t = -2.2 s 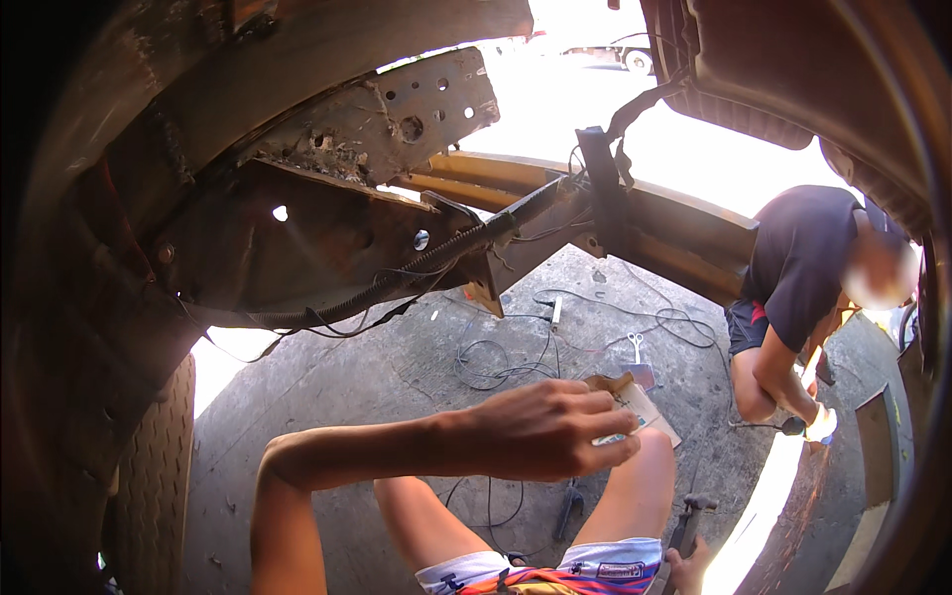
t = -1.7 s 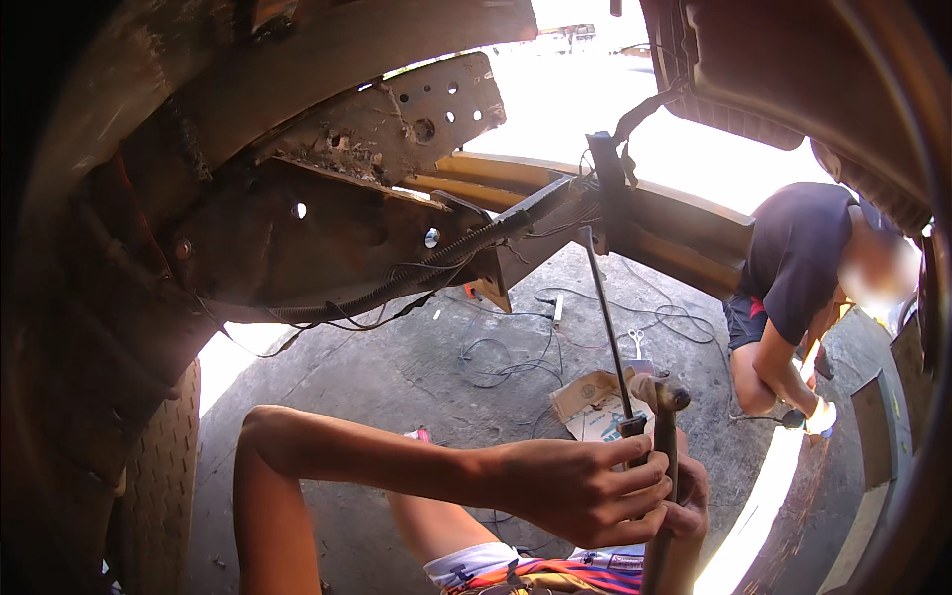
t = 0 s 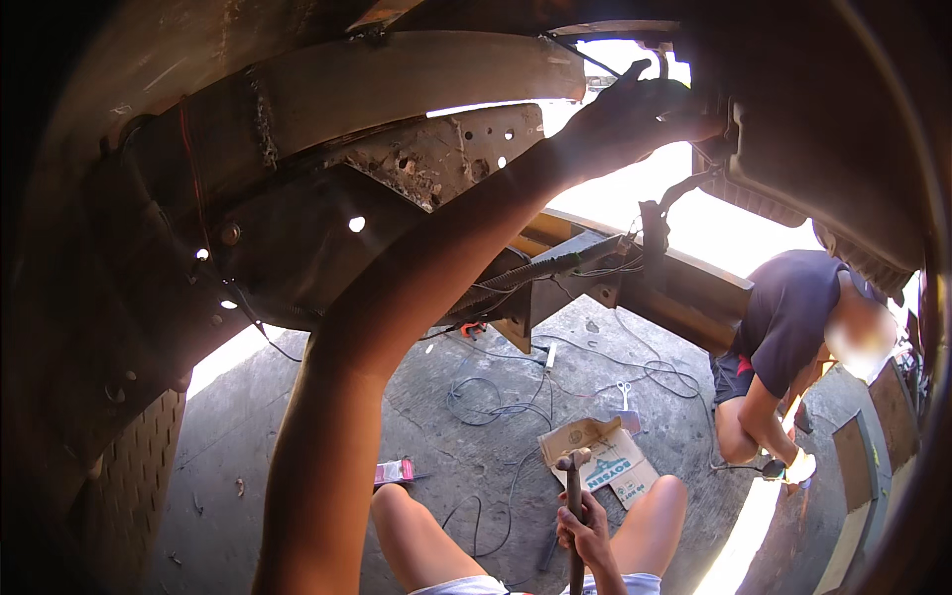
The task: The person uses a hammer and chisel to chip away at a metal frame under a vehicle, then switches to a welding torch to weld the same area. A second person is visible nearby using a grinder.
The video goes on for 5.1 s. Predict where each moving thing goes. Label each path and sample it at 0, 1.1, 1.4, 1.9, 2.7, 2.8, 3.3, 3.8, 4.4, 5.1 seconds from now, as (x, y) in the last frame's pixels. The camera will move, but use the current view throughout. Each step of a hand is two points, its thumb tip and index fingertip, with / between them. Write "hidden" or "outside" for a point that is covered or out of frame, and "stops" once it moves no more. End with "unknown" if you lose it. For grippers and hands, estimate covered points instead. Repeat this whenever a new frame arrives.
wooden-handled hammer: (574, 513) (712, 394) (725, 371) (728, 341) (751, 257) (747, 248) (748, 293) (724, 246) (728, 257) (709, 227)
long thin chisel with black handle: (607, 68) (596, 54) (595, 47) (591, 44) (583, 49) (591, 50) stops
left hand: (683, 129)/(719, 126) (679, 104)/(692, 79) (676, 93)/(690, 69) (675, 82)/(693, 60) (678, 79)/(690, 55) (680, 90)/(689, 58) (682, 78)/(692, 53) (674, 78)/(689, 49) (681, 87)/(701, 74) (681, 86)/(703, 70)
right hand: (560, 509)/(563, 499) (706, 413)/(711, 359) (731, 382)/(737, 318) (738, 355)/(738, 282) (774, 261)/(722, 228) (764, 256)/(713, 227) (778, 295)/(730, 252) (734, 241)/(688, 226) (751, 250)/(706, 236) (725, 229)/(676, 224)

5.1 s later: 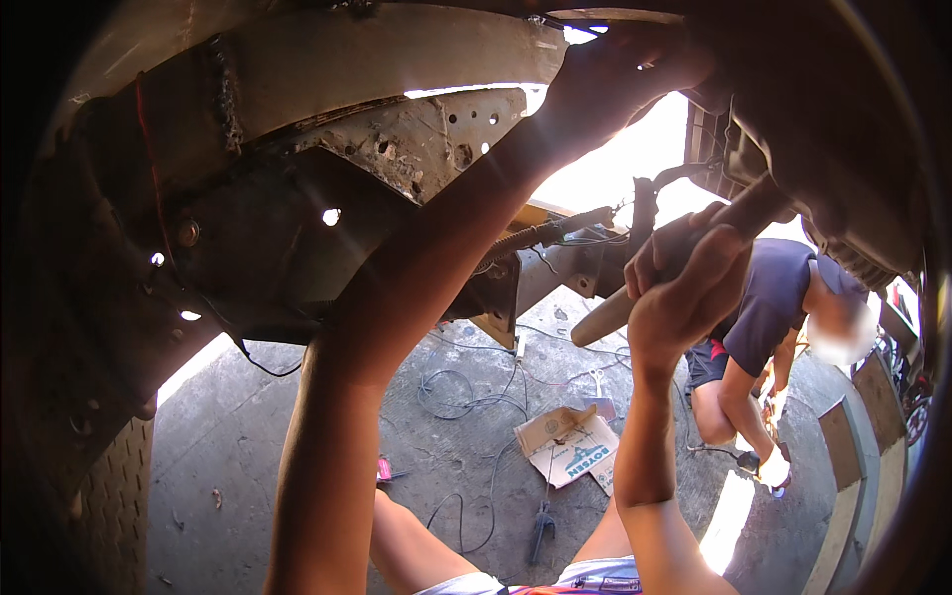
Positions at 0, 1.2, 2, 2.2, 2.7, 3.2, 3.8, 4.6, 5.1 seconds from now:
wooden-handled hammer: (717, 231) (741, 294) (731, 298) (751, 303) (752, 313) (745, 312) (753, 283) (746, 291) (751, 299)
left hand: (686, 85)/(712, 71) (683, 93)/(707, 76) (684, 79)/(703, 68) (675, 89)/(688, 64) (676, 88)/(700, 71) (680, 77)/(697, 65) (673, 70)/(689, 33) (671, 90)/(697, 81) (676, 85)/(701, 73)
right hand: (737, 235)/(681, 225) (771, 294)/(719, 272) (762, 302)/(712, 276) (758, 270)/(710, 241) (788, 325)/(730, 273) (780, 315)/(719, 272) (792, 287)/(734, 249) (778, 283)/(723, 278) (788, 290)/(741, 270)

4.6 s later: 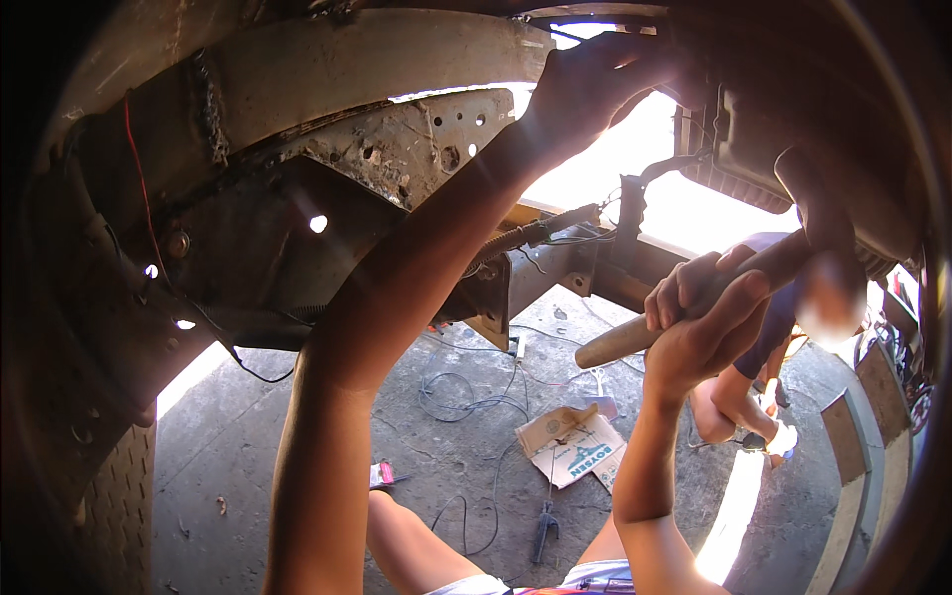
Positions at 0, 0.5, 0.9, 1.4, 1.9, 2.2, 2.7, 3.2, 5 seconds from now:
wooden-handled hammer: (739, 284) (744, 292) (743, 279) (759, 301) (745, 271) (746, 272) (692, 188) (771, 294) (749, 304)
right hand: (772, 275)/(716, 272) (783, 282)/(733, 263) (771, 264)/(716, 268) (783, 290)/(733, 255) (763, 258)/(718, 253) (768, 255)/(722, 261) (752, 216)/(704, 210) (810, 271)/(752, 254) (775, 288)/(720, 279)

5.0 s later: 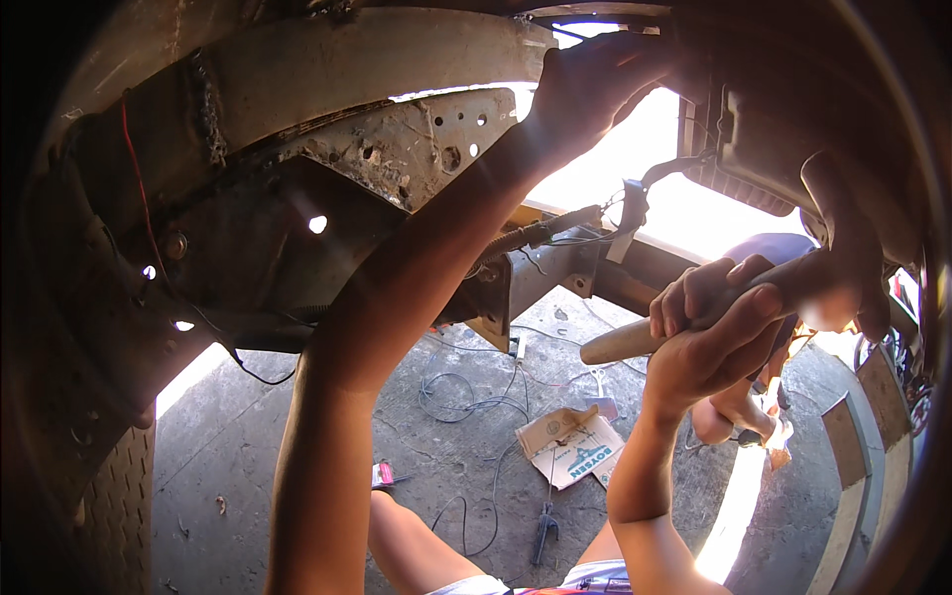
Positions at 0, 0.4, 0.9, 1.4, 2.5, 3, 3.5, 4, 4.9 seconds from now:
wooden-handled hammer: (751, 300) (683, 223) (726, 278) (734, 269) (754, 295) (694, 215) (747, 282) (762, 309) (758, 299)
left hand: (664, 84)/(688, 76) (651, 69)/(671, 54) (662, 89)/(682, 72) (656, 77)/(679, 58) (667, 77)/(689, 61) (667, 85)/(692, 65) (666, 78)/(690, 56) stops
right hand: (777, 284)/(721, 275) (684, 175)/(660, 186) (752, 254)/(705, 253) (746, 225)/(709, 220) (790, 274)/(735, 268) (691, 198)/(674, 195) (769, 261)/(723, 268) (788, 283)/(740, 256) (796, 280)/(733, 269)

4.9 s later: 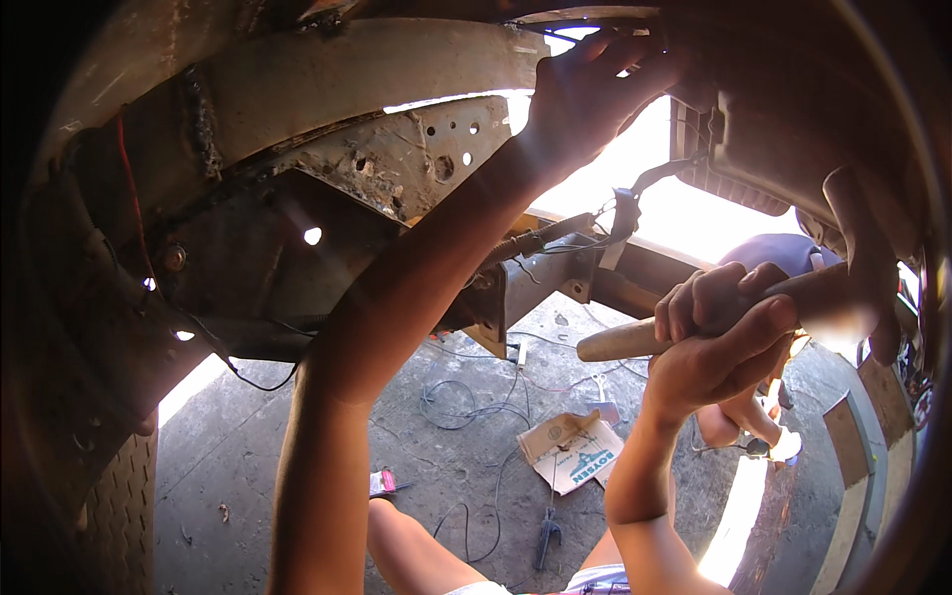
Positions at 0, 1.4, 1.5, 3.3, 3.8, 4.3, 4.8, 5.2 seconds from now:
wooden-handled hammer: (754, 309) (776, 326) (777, 330) (689, 479) (710, 389) (697, 315) (672, 238) (671, 251)
left hand: (659, 85)/(679, 65) (656, 84)/(674, 61) (662, 82)/(675, 59) (650, 83)/(667, 65) (665, 91)/(683, 70) (651, 75)/(682, 58) (642, 70)/(671, 52) (648, 81)/(678, 66)
right hand: (793, 289)/(729, 279) (809, 310)/(750, 286) (822, 325)/(762, 292) (673, 475)/(676, 475) (718, 397)/(716, 342) (738, 306)/(711, 261) (729, 203)/(691, 192) (725, 205)/(685, 197)

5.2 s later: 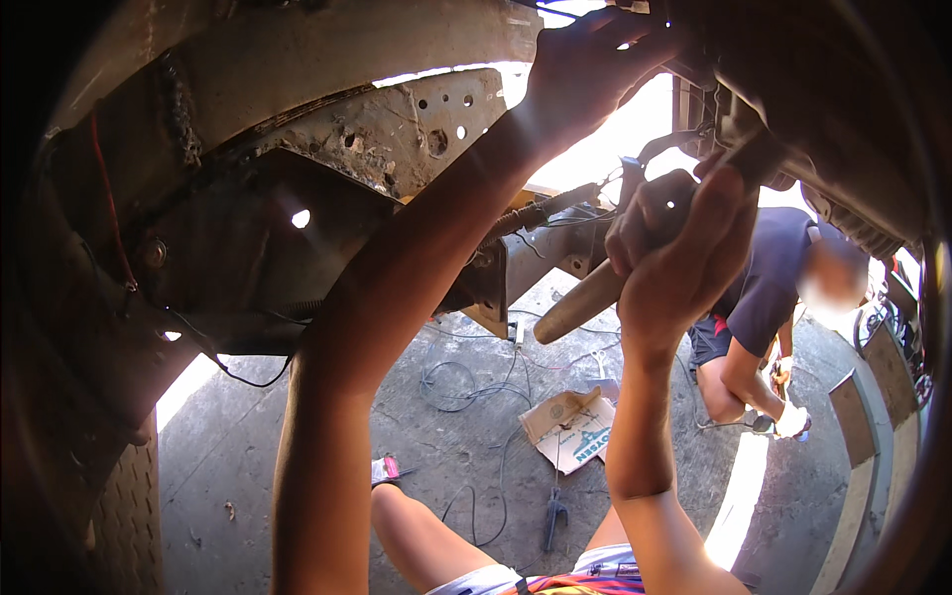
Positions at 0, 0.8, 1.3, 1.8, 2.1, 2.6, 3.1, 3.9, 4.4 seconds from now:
wooden-handled hammer: (684, 223) (731, 267) (737, 265) (681, 198) (754, 280) (763, 302) (787, 318) (720, 235) (739, 268)
left hand: (650, 51)/(682, 37) (641, 40)/(675, 23) (638, 37)/(668, 21) (646, 37)/(668, 21) (650, 51)/(671, 37) (640, 39)/(666, 17) (642, 39)/(667, 23) (644, 41)/(665, 24) (673, 75)/(689, 63)
right hand: (741, 177)/(697, 168) (781, 229)/(734, 226) (788, 231)/(737, 227) (755, 179)/(714, 153) (799, 256)/(747, 226) (815, 269)/(765, 243) (846, 301)/(780, 293) (757, 200)/(715, 188) (778, 235)/(730, 231)

